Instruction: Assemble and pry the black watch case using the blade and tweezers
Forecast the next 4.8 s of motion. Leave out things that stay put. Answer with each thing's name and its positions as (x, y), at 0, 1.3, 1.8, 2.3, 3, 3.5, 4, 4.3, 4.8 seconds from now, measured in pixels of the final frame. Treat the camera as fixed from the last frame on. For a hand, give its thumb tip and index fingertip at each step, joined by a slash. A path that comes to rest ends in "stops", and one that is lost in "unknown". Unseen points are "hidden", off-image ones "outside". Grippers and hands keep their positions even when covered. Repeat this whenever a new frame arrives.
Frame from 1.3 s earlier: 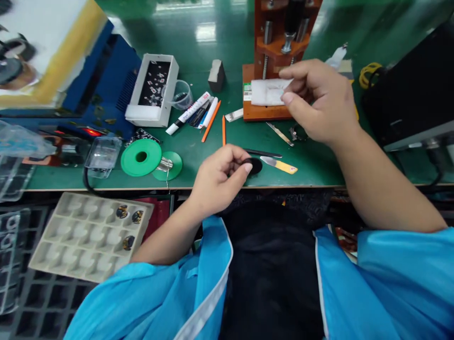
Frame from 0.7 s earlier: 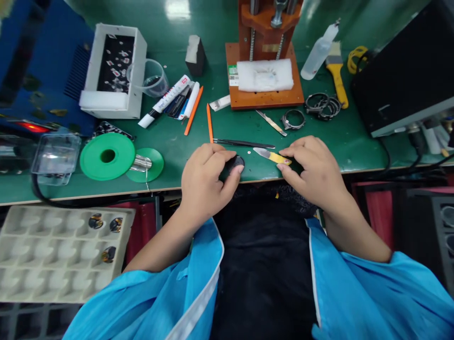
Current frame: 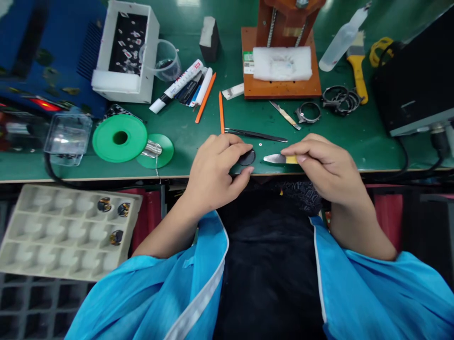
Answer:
black round watch case: (243, 161) (247, 163) (247, 161) (248, 159) (249, 157) stops
yellow-handled blade: (284, 160) (285, 156) (280, 162) (280, 162) (277, 163) (277, 163) (277, 164) (273, 164) (277, 163)
left hand: (251, 168)/(251, 150) (258, 169)/(252, 157) (258, 164)/(250, 157) (259, 165)/(252, 158) (260, 168)/(253, 158) (255, 164)/(253, 158) (251, 161)/(250, 159) stops
right hand: (297, 157)/(282, 153) (272, 162)/(272, 159) (272, 164)/(268, 165) (270, 165)/(269, 168) (268, 164)/(271, 171) (267, 164)/(272, 172) (268, 165)/(269, 170) (268, 168)/(264, 170) (270, 163)/(271, 170)

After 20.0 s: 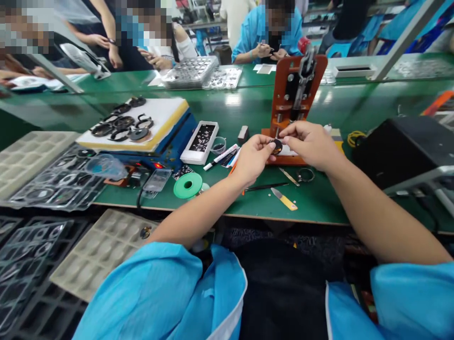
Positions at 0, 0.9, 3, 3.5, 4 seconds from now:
black round watch case: (276, 146) (276, 152) stops
left hand: (274, 143)/(272, 144) (275, 151)/(273, 150) (276, 152)/(277, 153) stops
right hand: (284, 142)/(280, 140) (280, 150)/(281, 151) (284, 158)/(285, 156) unknown

